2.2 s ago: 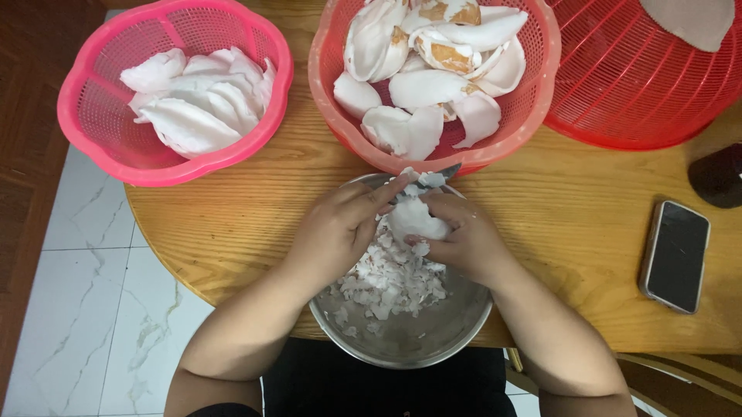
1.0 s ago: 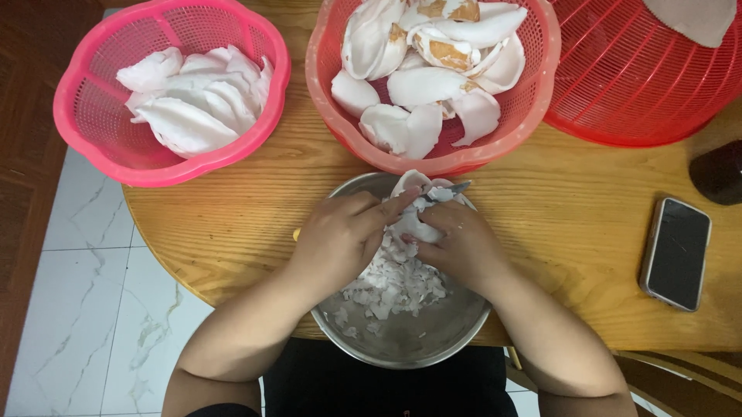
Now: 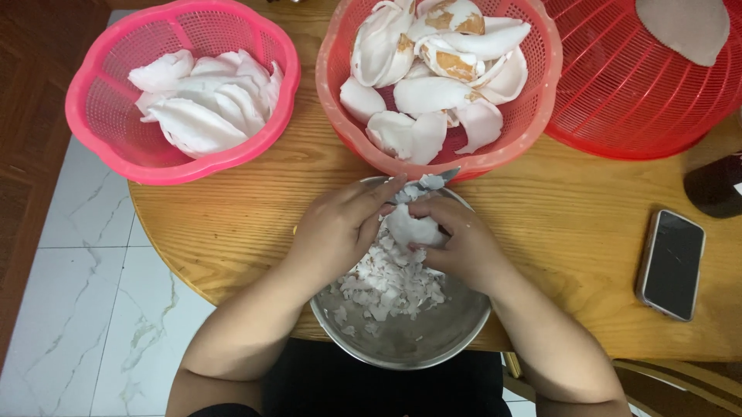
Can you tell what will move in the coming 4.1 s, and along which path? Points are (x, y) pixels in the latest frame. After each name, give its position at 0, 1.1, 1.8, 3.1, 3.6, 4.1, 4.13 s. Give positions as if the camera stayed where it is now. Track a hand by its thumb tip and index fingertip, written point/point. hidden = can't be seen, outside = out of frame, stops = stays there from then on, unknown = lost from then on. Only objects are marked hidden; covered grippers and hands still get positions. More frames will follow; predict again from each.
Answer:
small knife with yellow handle: (413, 189) (419, 195) (395, 194) (372, 227) (413, 206) (418, 207) (418, 208)
large curved piece of white coconut flesh: (413, 225) (414, 226) (409, 234) (392, 265) (413, 230) stops
left hand: (384, 203)/(405, 179) (385, 209)/(414, 187) (390, 220)/(395, 171) (362, 249)/(400, 202) (390, 209)/(408, 190) (392, 214)/(405, 200) (392, 215)/(406, 200)
right hand: (412, 248)/(407, 205) (412, 240)/(413, 210) (416, 253)/(409, 211) (403, 293)/(400, 250) (417, 261)/(410, 232) (404, 259)/(401, 230) (401, 259)/(398, 230)

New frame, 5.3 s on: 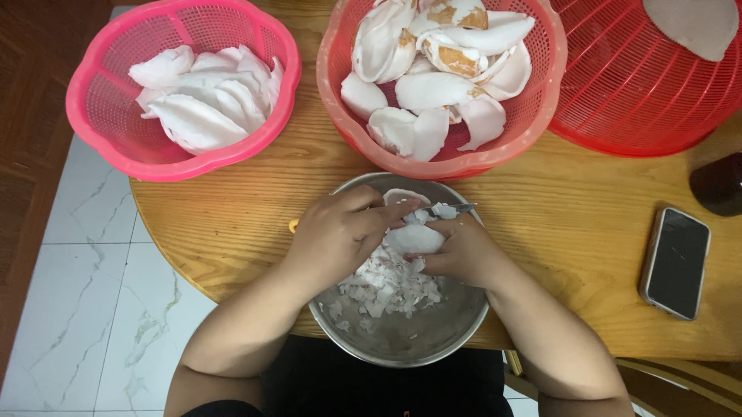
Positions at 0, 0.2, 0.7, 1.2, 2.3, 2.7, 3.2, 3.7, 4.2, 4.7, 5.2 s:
small knife with yellow handle: (427, 214) (426, 216) (430, 237) (419, 198) (427, 213) (429, 213) (420, 202) (419, 201) (426, 204) (437, 221) (402, 220)
large curved piece of white coconut flesh: (413, 232) (412, 232) (415, 209) (418, 224) (422, 209) (423, 209) (422, 210) (421, 215) (422, 214) (419, 200) (422, 199)
left hand: (388, 212)/(410, 208) (388, 214)/(410, 211) (398, 228)/(415, 231) (380, 206)/(406, 195) (386, 214)/(407, 216) (387, 214)/(405, 221) (384, 207)/(412, 192) (379, 205)/(401, 200) (388, 210)/(406, 207) (395, 222)/(416, 219) (379, 204)/(376, 214)
right hand: (415, 260)/(412, 242) (413, 260)/(411, 239) (416, 256)/(405, 218) (413, 253)/(413, 231) (416, 241)/(413, 197) (414, 240)/(416, 195) (421, 251)/(419, 220) (414, 241)/(412, 222) (415, 243)/(415, 225) (410, 239)/(408, 215) (413, 239)/(406, 205)

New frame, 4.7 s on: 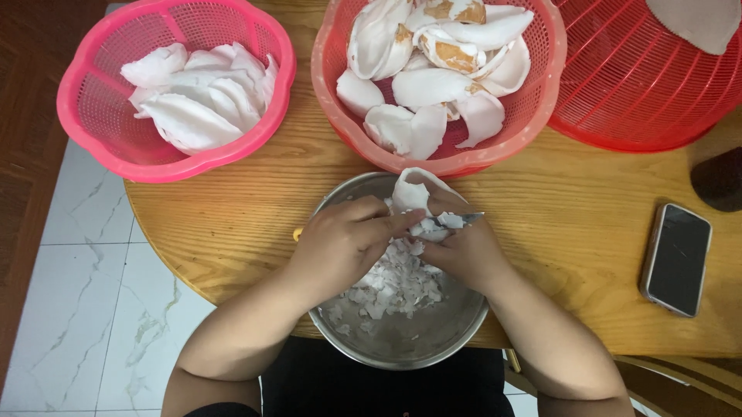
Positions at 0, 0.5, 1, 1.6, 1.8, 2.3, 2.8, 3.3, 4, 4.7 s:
small knife with yellow handle: (434, 221) (398, 221) (400, 220) (380, 197) (380, 195) (396, 183) (373, 181) (390, 178) (414, 247) (423, 273)
large curved piece of white coconut flesh: (415, 199) (418, 198) (425, 202) (428, 209) (428, 209) (427, 210) (427, 208) (423, 221) (441, 202) (445, 199)
left hand: (390, 223)/(412, 220) (374, 205)/(371, 215) (381, 211)/(351, 216) (392, 227)/(364, 195) (376, 210)/(379, 179) (359, 208)/(397, 175) (354, 204)/(388, 203) (355, 204)/(382, 161) (374, 238)/(414, 240) (386, 250)/(416, 268)
right hand: (407, 239)/(405, 215) (410, 239)/(402, 205) (425, 228)/(426, 183) (423, 224)/(428, 172) (422, 225)/(427, 173) (424, 226)/(427, 177) (421, 226)/(427, 174) (432, 235)/(429, 190) (469, 207)/(438, 165) (480, 190)/(445, 153)

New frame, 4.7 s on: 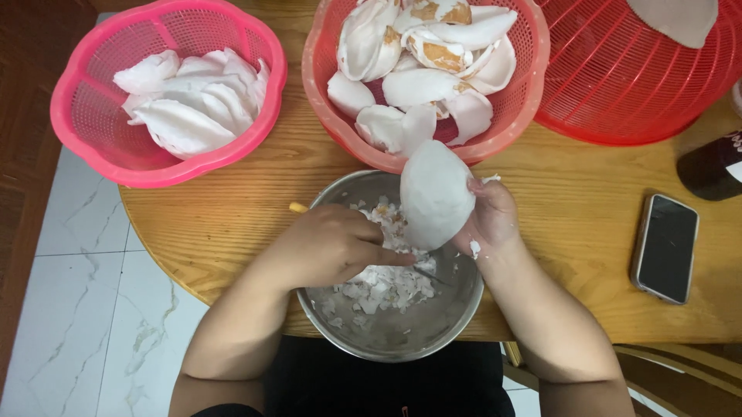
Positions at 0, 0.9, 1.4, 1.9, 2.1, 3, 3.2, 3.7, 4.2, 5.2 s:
small knife with yellow handle: (415, 266) (386, 197) (382, 184) (401, 213) (401, 229) (413, 219) (417, 220) (419, 231) (409, 227) (401, 241)
large curved piece of white coconut flesh: (436, 195) (419, 195) (421, 198) (422, 191) (424, 187) (434, 184) (436, 183) (427, 188) (421, 188) (434, 192)
left hand: (379, 245)/(408, 262) (361, 200)/(384, 179) (358, 197)/(375, 178) (370, 215)/(390, 205) (372, 224)/(396, 218) (383, 219)/(397, 214) (386, 220)/(405, 213) (391, 226)/(409, 222) (375, 217)/(395, 217) (369, 225)/(392, 236)
right hand: (469, 184)/(434, 149) (400, 238)/(410, 201) (410, 230)/(405, 206) (418, 232)/(414, 211) (420, 229)/(415, 198) (416, 217)/(411, 190) (418, 215)/(412, 190) (403, 231)/(412, 184) (399, 242)/(412, 188) (426, 219)/(430, 163)

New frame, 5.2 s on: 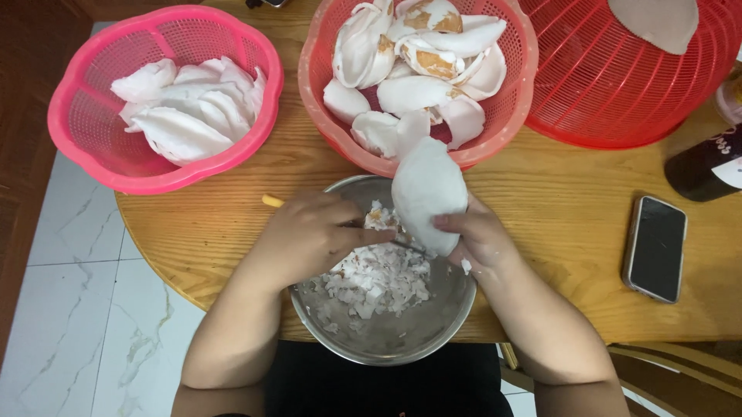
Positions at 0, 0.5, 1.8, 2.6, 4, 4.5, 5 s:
small knife with yellow handle: (398, 243) (418, 240) (426, 245) (428, 244) (435, 246) (435, 249) (438, 257)
large curved piece of white coconut flesh: (429, 196) (433, 196) (434, 196) (441, 201) (447, 196) stops
left hand: (367, 229)/(389, 239) (382, 232)/(405, 234) (389, 237)/(410, 239) (382, 237)/(415, 239) (395, 239)/(419, 240) (393, 242)/(421, 244) (391, 245)/(420, 248)
right hand: (422, 222)/(425, 168) (441, 213)/(430, 180) (450, 206)/(430, 180) (480, 192)/(439, 175) (486, 185)/(450, 169) (485, 180)/(447, 167) (488, 177)/(451, 162)

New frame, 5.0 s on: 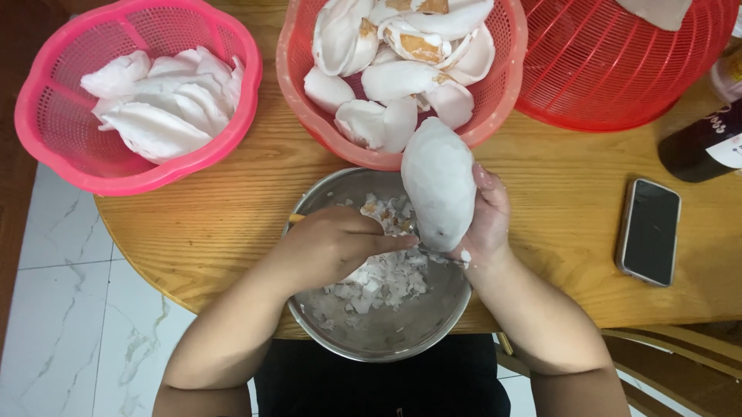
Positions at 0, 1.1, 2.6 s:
small knife with yellow handle: (424, 251) (426, 244) (351, 246)
large curved piece of white coconut flesh: (438, 184) (444, 178) (415, 234)
left hand: (375, 240)/(405, 242) (384, 238)/(411, 240) (354, 240)/(373, 225)
right hand: (475, 165)/(436, 150) (471, 165)/(442, 148) (415, 250)/(417, 208)

